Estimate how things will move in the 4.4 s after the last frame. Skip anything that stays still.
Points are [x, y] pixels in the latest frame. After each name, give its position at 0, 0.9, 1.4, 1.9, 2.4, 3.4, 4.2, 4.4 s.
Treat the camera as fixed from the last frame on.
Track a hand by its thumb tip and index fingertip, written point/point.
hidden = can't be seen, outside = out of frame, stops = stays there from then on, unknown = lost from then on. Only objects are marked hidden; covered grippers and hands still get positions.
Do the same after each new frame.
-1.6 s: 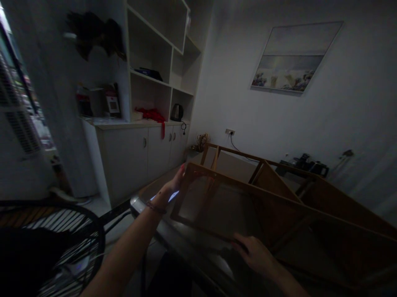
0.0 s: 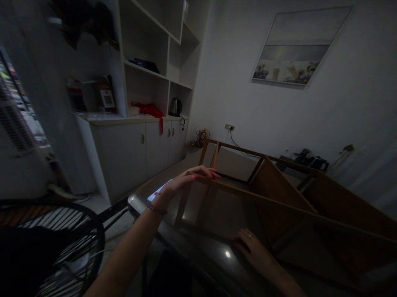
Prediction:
wooden shelf rack: [284, 206] [284, 201] [280, 197] stops
left hand: [198, 176]/[211, 179] [201, 175]/[209, 178] [187, 175]/[210, 179] [200, 177]/[214, 179] [196, 178]/[211, 179] [195, 175]/[210, 176] stops
right hand: [235, 242]/[233, 243] [244, 209]/[246, 197] [242, 196]/[238, 188] [242, 195]/[238, 188] [237, 217]/[236, 217] [229, 217]/[228, 216] [225, 202]/[221, 197] [221, 193]/[216, 192]

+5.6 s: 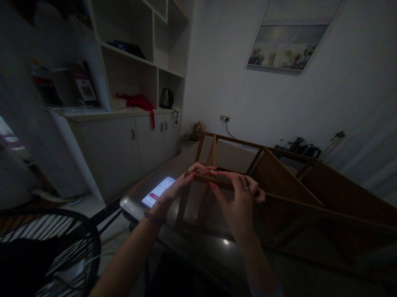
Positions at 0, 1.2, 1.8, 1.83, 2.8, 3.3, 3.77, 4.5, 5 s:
wooden shelf rack: [284, 194] [286, 194] [285, 194] [285, 194] [287, 195] [289, 197] [291, 197] [289, 196] [287, 194]
left hand: [194, 174]/[207, 175] [214, 178]/[218, 176] [211, 178]/[216, 177] [211, 178]/[216, 177] [217, 182]/[215, 177] [217, 180]/[216, 178] [218, 185]/[216, 176] stops
right hand: [215, 183]/[220, 175] [216, 183]/[221, 174] [216, 185]/[218, 184] [216, 185]/[218, 186] [220, 197]/[216, 188] [213, 212]/[214, 209] [206, 218]/[207, 208] [232, 212]/[229, 214] [225, 205]/[221, 201]

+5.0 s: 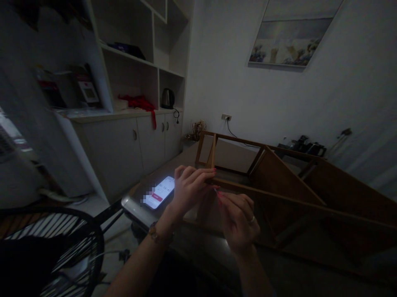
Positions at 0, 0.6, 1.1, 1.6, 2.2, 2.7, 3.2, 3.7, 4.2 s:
wooden shelf rack: [286, 193] [284, 192] [285, 190] [283, 181] [282, 178] [284, 182] stops
small metal hex key: [215, 188] [213, 188] [211, 186] [204, 193] [206, 199] stops
left hand: [218, 184]/[213, 175] [214, 180]/[213, 175] [212, 179]/[215, 175] [212, 181]/[215, 176] [212, 180]/[216, 176] [212, 177]/[215, 176] stops
right hand: [222, 204]/[217, 200] [216, 198]/[212, 195] [211, 199]/[203, 194] [211, 194]/[204, 196] [209, 195]/[204, 194] [217, 196]/[206, 192] [214, 193]/[207, 192] [216, 194]/[206, 188] [216, 190]/[208, 187]

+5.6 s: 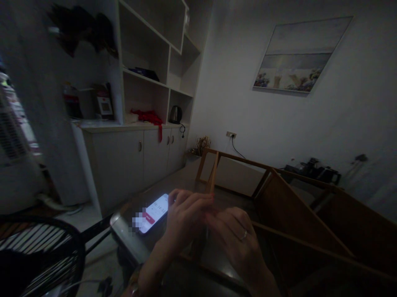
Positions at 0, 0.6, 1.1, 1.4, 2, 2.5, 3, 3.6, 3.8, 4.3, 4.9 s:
small metal hex key: hidden [199, 234] [204, 232] [207, 231] hidden hidden hidden hidden hidden hidden hidden

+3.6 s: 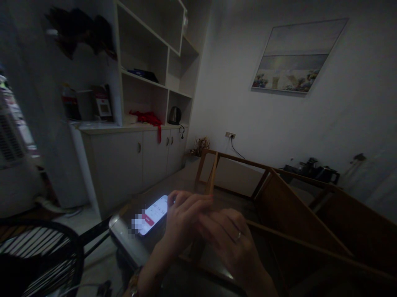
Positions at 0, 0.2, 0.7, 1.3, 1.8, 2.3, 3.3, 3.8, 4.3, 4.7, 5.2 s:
wooden shelf rack: [295, 222] [295, 222] [294, 221] [294, 221] [295, 220] [292, 221] [285, 219] [298, 224] [301, 231] stops
right hand: [205, 227]/[201, 218] [209, 229]/[200, 218] [212, 226]/[205, 221] [210, 224]/[205, 219] [209, 226]/[204, 224] [208, 228]/[204, 223] [210, 227]/[203, 222] [208, 229]/[199, 221] [203, 229]/[202, 227] [207, 228]/[202, 226] [212, 230]/[200, 223]

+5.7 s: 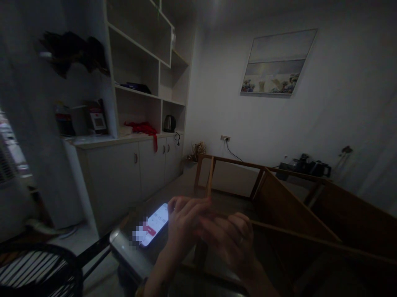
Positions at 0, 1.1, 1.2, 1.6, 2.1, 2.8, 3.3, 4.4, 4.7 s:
right hand: [205, 228]/[202, 222] [214, 232]/[201, 226] [214, 232]/[201, 225] [211, 230]/[201, 226] [207, 230]/[207, 229] [204, 229]/[202, 227] [213, 227]/[202, 221] [213, 226]/[202, 221] [212, 227]/[205, 222]

